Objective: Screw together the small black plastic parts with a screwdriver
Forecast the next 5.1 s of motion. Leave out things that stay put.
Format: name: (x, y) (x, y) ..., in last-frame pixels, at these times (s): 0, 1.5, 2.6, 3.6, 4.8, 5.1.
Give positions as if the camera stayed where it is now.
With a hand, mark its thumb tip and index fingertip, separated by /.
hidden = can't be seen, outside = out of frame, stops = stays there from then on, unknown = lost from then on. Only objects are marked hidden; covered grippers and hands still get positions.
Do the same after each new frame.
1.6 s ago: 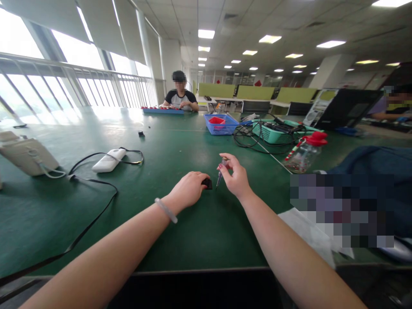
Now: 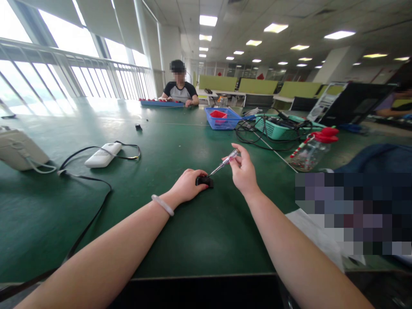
clear-handled screwdriver: (225, 162) (227, 165) (225, 168) (225, 173) (218, 171) (225, 165)
right hand: (230, 158)/(232, 145) (233, 158)/(237, 151) (229, 160)/(233, 154) (231, 164)/(234, 158) (218, 166)/(214, 153) (229, 158)/(231, 149)

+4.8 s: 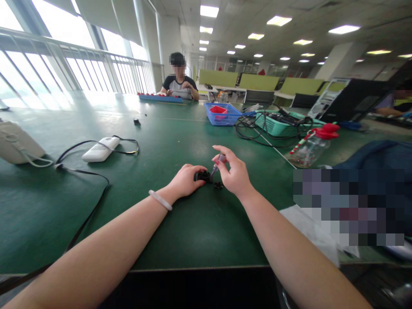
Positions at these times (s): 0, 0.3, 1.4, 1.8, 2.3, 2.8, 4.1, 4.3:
clear-handled screwdriver: (218, 166) (225, 160) (207, 168) (217, 163) (237, 153) (238, 158) (235, 161) (235, 161)
black plastic housing: (203, 177) (203, 177) (202, 177) (204, 177) (205, 177) (206, 177) (108, 212) (105, 216)
left hand: (204, 182)/(207, 170) (202, 182)/(207, 168) (203, 183)/(206, 172) (204, 182)/(209, 170) (196, 170)/(203, 161) (205, 176)/(207, 166) (106, 216)/(114, 201) (101, 217)/(111, 201)
right hand: (218, 161)/(214, 147) (228, 153)/(231, 143) (209, 169)/(202, 157) (219, 161)/(216, 147) (244, 149)/(251, 134) (243, 151)/(248, 139) (240, 153)/(243, 142) (240, 153)/(243, 142)

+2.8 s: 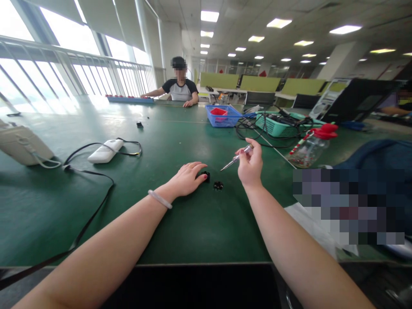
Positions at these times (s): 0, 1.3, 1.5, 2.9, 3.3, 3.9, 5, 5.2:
clear-handled screwdriver: (236, 158) (234, 161) (233, 161) (232, 162) (232, 161) (225, 162) (223, 157) (223, 157)
black plastic housing: (205, 177) (112, 209) (109, 213) hidden hidden hidden hidden hidden
black plastic housing: hidden (120, 223) (120, 223) (122, 227) (120, 231) (209, 172) stops
left hand: (204, 175)/(207, 167) (110, 213)/(118, 199) (106, 214)/(115, 200) (118, 232)/(133, 213) (117, 237)/(132, 216) (212, 176)/(214, 169) (208, 176)/(211, 168) (208, 176)/(211, 169)
right hand: (241, 151)/(245, 140) (238, 153)/(241, 143) (238, 153)/(241, 143) (237, 153)/(240, 143) (236, 154)/(240, 143) (223, 158)/(224, 145) (222, 155)/(229, 145) (224, 154)/(230, 141)

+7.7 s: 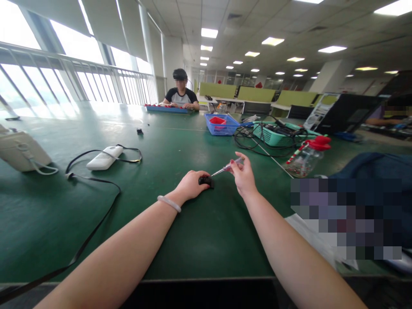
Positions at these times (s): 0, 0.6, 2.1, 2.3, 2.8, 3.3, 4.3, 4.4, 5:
clear-handled screwdriver: (228, 167) (225, 171) (217, 172) (220, 168) (222, 168) (217, 171) (218, 169) (217, 169) (222, 167)
left hand: (208, 185)/(210, 177) (208, 186)/(209, 177) (207, 186)/(209, 177) (206, 186)/(209, 176) (206, 186)/(209, 176) (206, 187)/(209, 176) (207, 187)/(208, 176) (206, 187)/(208, 176) (203, 177)/(210, 167)
right hand: (230, 160)/(234, 154) (229, 168)/(233, 161) (218, 171)/(211, 159) (221, 168)/(219, 154) (225, 165)/(227, 151) (219, 172)/(214, 159) (220, 169)/(219, 157) (218, 170)/(216, 159) (228, 164)/(233, 150)

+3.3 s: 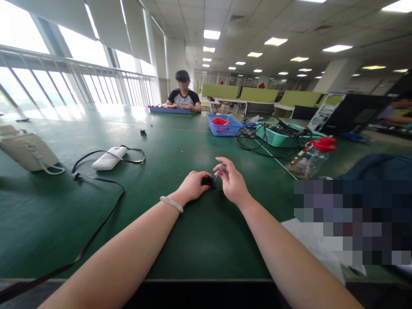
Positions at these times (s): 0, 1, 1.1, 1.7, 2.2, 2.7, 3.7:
clear-handled screwdriver: (220, 172) (221, 170) (220, 170) (225, 168) (244, 168) stops
black plastic housing: (207, 181) (207, 182) (208, 182) (208, 179) (209, 182) (184, 195) (110, 235)
left hand: (209, 187)/(211, 177) (209, 188)/(211, 177) (209, 188)/(211, 177) (206, 177)/(213, 168) (195, 179)/(201, 176) (233, 198)/(229, 186) (115, 236)/(123, 225)
right hand: (222, 172)/(217, 159) (223, 170)/(221, 158) (221, 170)/(219, 159) (230, 165)/(235, 151) (251, 161)/(259, 152) (250, 161)/(257, 152) (248, 161)/(255, 153)

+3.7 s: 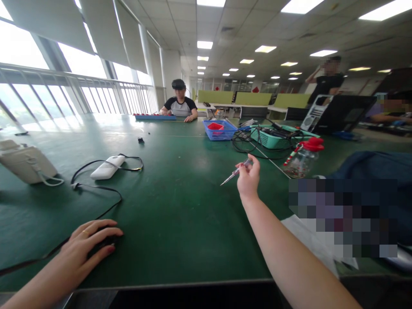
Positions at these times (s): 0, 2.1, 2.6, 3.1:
black plastic housing: (108, 244) (92, 233) stops
left hand: (114, 244)/(122, 233) (83, 234)/(96, 226) unknown

